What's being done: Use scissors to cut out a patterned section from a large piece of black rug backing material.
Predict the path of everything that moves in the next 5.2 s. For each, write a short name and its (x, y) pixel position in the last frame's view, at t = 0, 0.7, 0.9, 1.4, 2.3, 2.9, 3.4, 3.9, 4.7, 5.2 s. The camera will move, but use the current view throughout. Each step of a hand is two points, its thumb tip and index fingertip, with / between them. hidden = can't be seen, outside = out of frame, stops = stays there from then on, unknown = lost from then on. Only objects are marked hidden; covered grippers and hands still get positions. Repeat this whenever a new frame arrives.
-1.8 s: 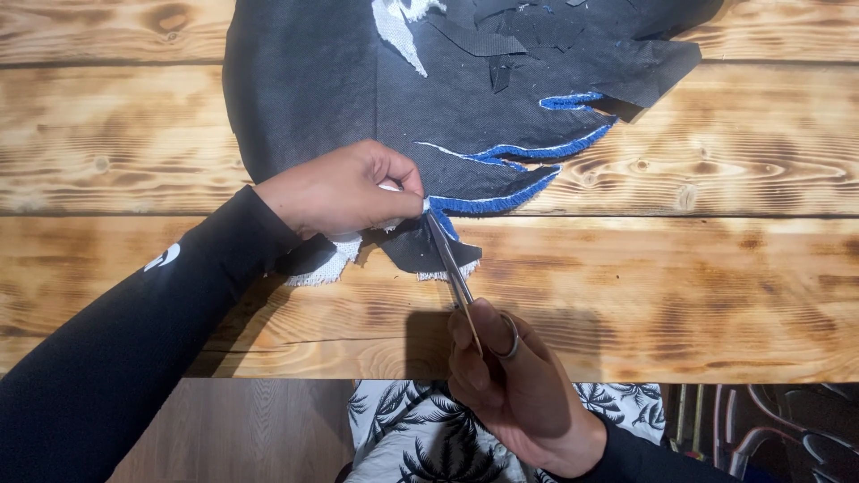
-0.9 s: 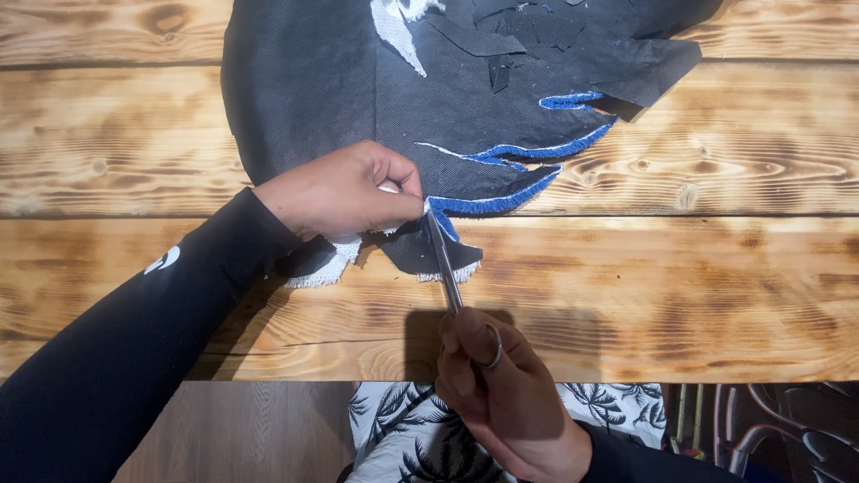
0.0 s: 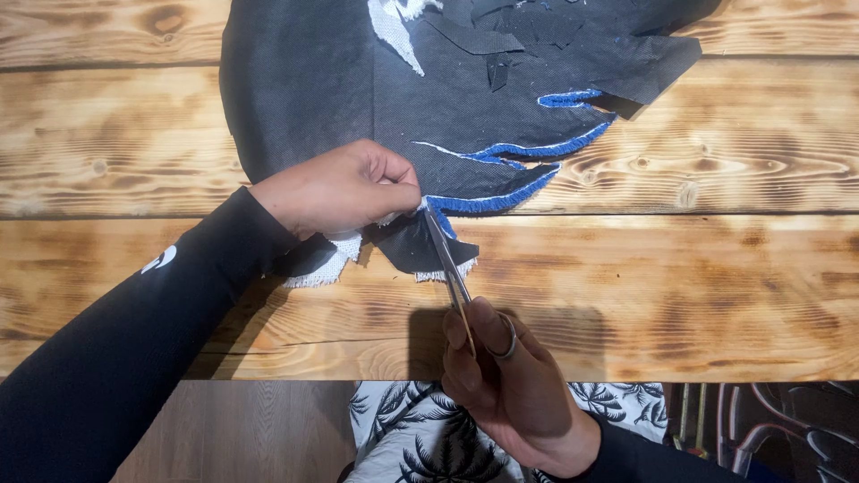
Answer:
metal scissors: (456, 284) (450, 287) (449, 286) (454, 284) (449, 283) (452, 282) (453, 280) (455, 279) (453, 274) (482, 272)
left hand: (418, 199)/(406, 223) (419, 203)/(401, 226) (421, 202)/(398, 225) (417, 200)/(400, 223) (418, 202)/(401, 224) (413, 196)/(390, 217) (414, 198)/(391, 219) (411, 196)/(391, 216) (412, 193)/(395, 215) (415, 197)/(396, 195)
right hand: (489, 298)/(456, 338) (480, 306)/(445, 341) (480, 307)/(447, 339) (489, 303)/(454, 342) (477, 301)/(445, 337) (487, 300)/(450, 339) (481, 296)/(451, 333) (488, 296)/(454, 334) (479, 294)/(455, 330) (515, 291)/(486, 329)

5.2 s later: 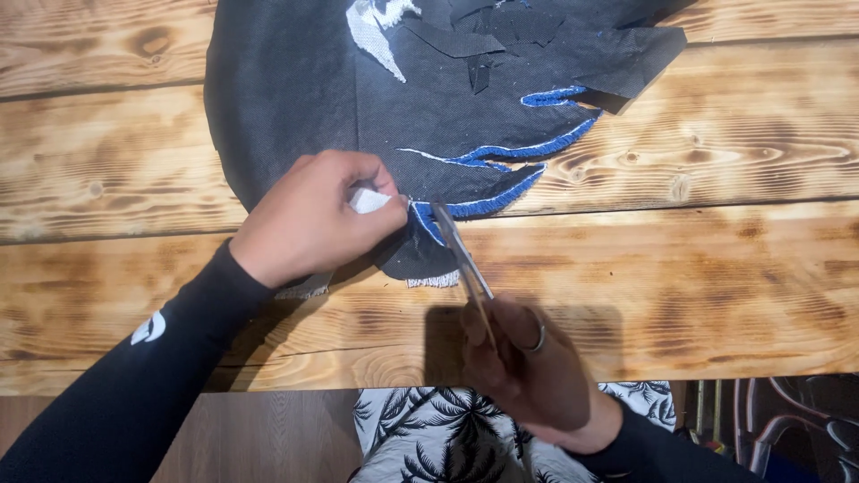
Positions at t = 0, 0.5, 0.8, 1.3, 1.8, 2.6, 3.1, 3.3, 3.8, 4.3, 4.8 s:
metal scissors: (474, 279) (485, 241) (477, 238) (519, 203) (559, 155) (528, 223) (535, 234) (542, 233) (544, 260) (517, 220) (519, 204)
black rug backing with blue trim: (425, 109) (411, 120) (416, 119) (419, 122) (419, 122) (417, 87) (418, 87) (419, 88) (428, 84) (428, 82) (433, 50)
white mesh fabric scrap: (369, 201) (356, 205) (359, 202) (355, 180) (430, 31) outside stops
left hand: (402, 207)/(385, 205) (384, 211)/(383, 206) (387, 212)/(386, 205) (376, 179)/(383, 180) (418, 47)/outside (445, 289)/(436, 259) (462, 287)/(430, 247) (446, 271)/(428, 246) (426, 252)/(427, 240) (391, 210)/(398, 194) (389, 213)/(391, 189)
right hand: (507, 297)/(480, 336) (523, 286)/(534, 244) (515, 280)/(524, 239) (542, 256)/(574, 238) (586, 222)/(615, 201) (583, 263)/(575, 228) (589, 271)/(574, 236) (593, 269)/(584, 235) (596, 294)/(583, 278) (577, 260)/(554, 211) (578, 236)/(561, 196)

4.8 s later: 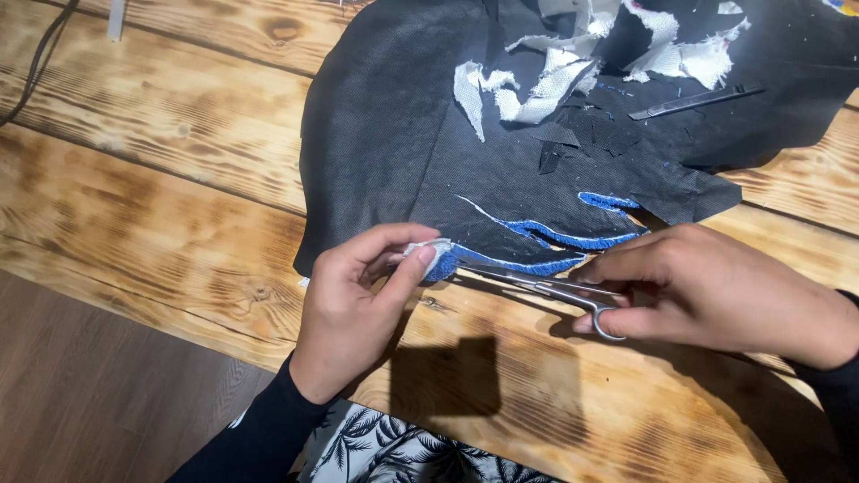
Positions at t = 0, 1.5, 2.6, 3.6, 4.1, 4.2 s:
metal scissors: (542, 286) (529, 271) (528, 272) (539, 276) (527, 271) (524, 269)
right hand: (587, 335)/(582, 292) (573, 301)/(541, 281) (575, 298)/(554, 301) (593, 308)/(564, 299) (579, 293)/(546, 294) (573, 293)/(544, 296)

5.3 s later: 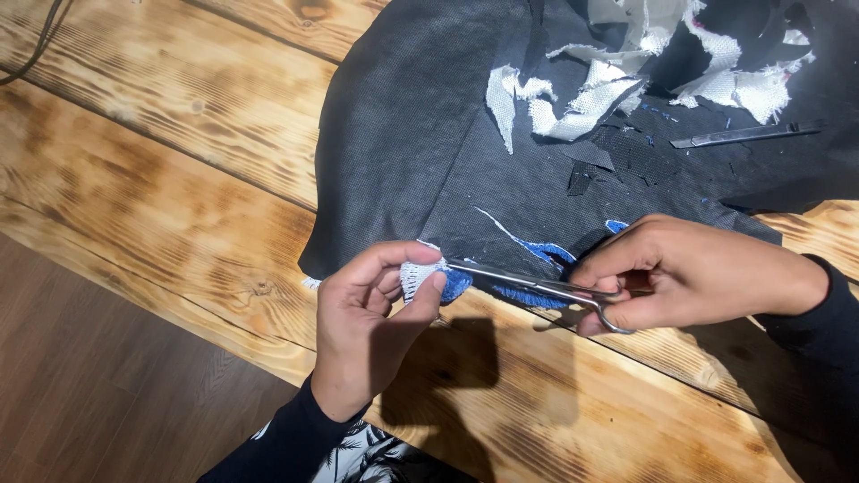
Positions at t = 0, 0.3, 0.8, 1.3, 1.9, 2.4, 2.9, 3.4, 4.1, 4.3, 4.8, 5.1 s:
metal scissors: (542, 286) (541, 288) (535, 291) (525, 293) (530, 295) (534, 295) (529, 293) (533, 296) (534, 296) (533, 296) (542, 295) (540, 294)
right hand: (595, 325)/(576, 319) (591, 326)/(567, 320) (589, 331)/(576, 326) (584, 322)/(556, 326) (588, 322)/(559, 326) (591, 325)/(568, 326) (589, 321)/(574, 329) (594, 317)/(592, 331) (591, 321)/(595, 333) (594, 317)/(598, 331) (604, 324)/(580, 329) (601, 320)/(592, 330)

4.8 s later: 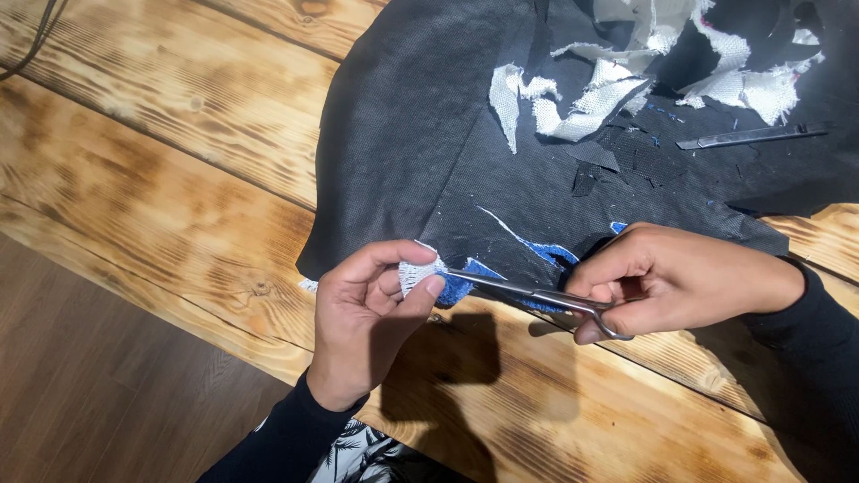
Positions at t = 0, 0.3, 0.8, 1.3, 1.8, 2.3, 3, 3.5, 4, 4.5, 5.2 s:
metal scissors: (541, 295) (540, 294) (545, 297) (546, 299) (562, 301) (570, 299) (579, 298) (582, 299) (584, 303) (580, 306) (581, 312)
black rug backing with blue trim: (544, 148) (545, 147) (544, 148) (545, 149) (544, 149) (542, 153) (535, 150) (526, 151) (523, 153) (522, 158) (524, 163)
left hand: (437, 288)/(433, 255) (439, 288)/(435, 256) (439, 292)/(438, 258) (442, 294)/(444, 261) (450, 299)/(454, 265) (458, 302)/(470, 274) (464, 300)/(482, 277) (468, 303)/(486, 280) (466, 303)/(494, 284) (468, 306)/(494, 288) (470, 307)/(500, 293)
right hand: (604, 324)/(579, 329) (600, 320)/(591, 330) (602, 322)/(591, 333) (612, 328)/(589, 338) (615, 344)/(596, 340) (628, 337)/(631, 340) (647, 334)/(664, 333) (647, 338)/(629, 340) (644, 339)/(641, 340) (642, 341)/(634, 349) (634, 354)/(632, 358)

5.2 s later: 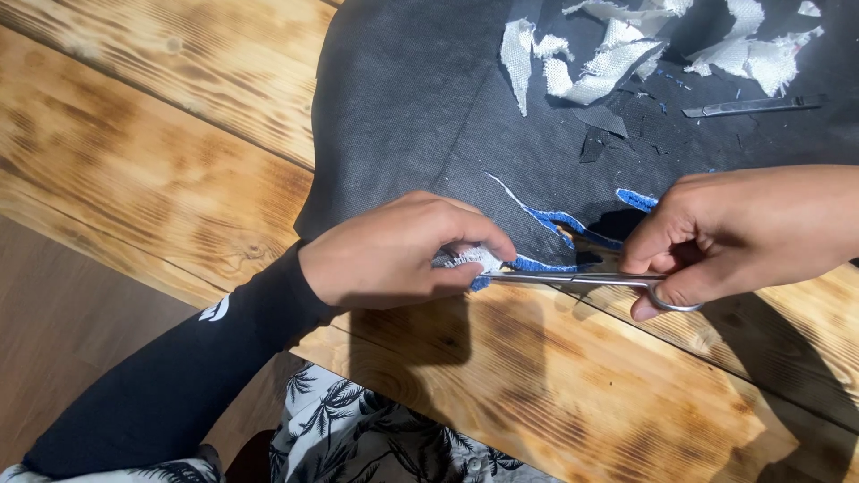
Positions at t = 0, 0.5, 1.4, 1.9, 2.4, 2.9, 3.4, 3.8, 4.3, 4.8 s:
metal scissors: (588, 278) (587, 283) (584, 281) (585, 287) (586, 289) (591, 292) (590, 294) (586, 291) (589, 294) (594, 298)
left hand: (482, 273)/(512, 258) (482, 273)/(509, 254) (489, 265)/(509, 254) (487, 263)/(510, 256) (488, 265)/(510, 256) (486, 264)/(509, 257) (488, 264)/(511, 257) (486, 263)/(510, 258) (490, 267)/(513, 260) (491, 282)/(530, 245)
right hand: (642, 321)/(635, 323) (644, 323)/(678, 320) (640, 325)/(678, 323) (641, 338)/(677, 331) (655, 327)/(650, 330) (655, 339)/(651, 338) (638, 347)/(669, 343) (656, 332)/(654, 334) (642, 343)/(660, 343) (665, 343)/(665, 343)

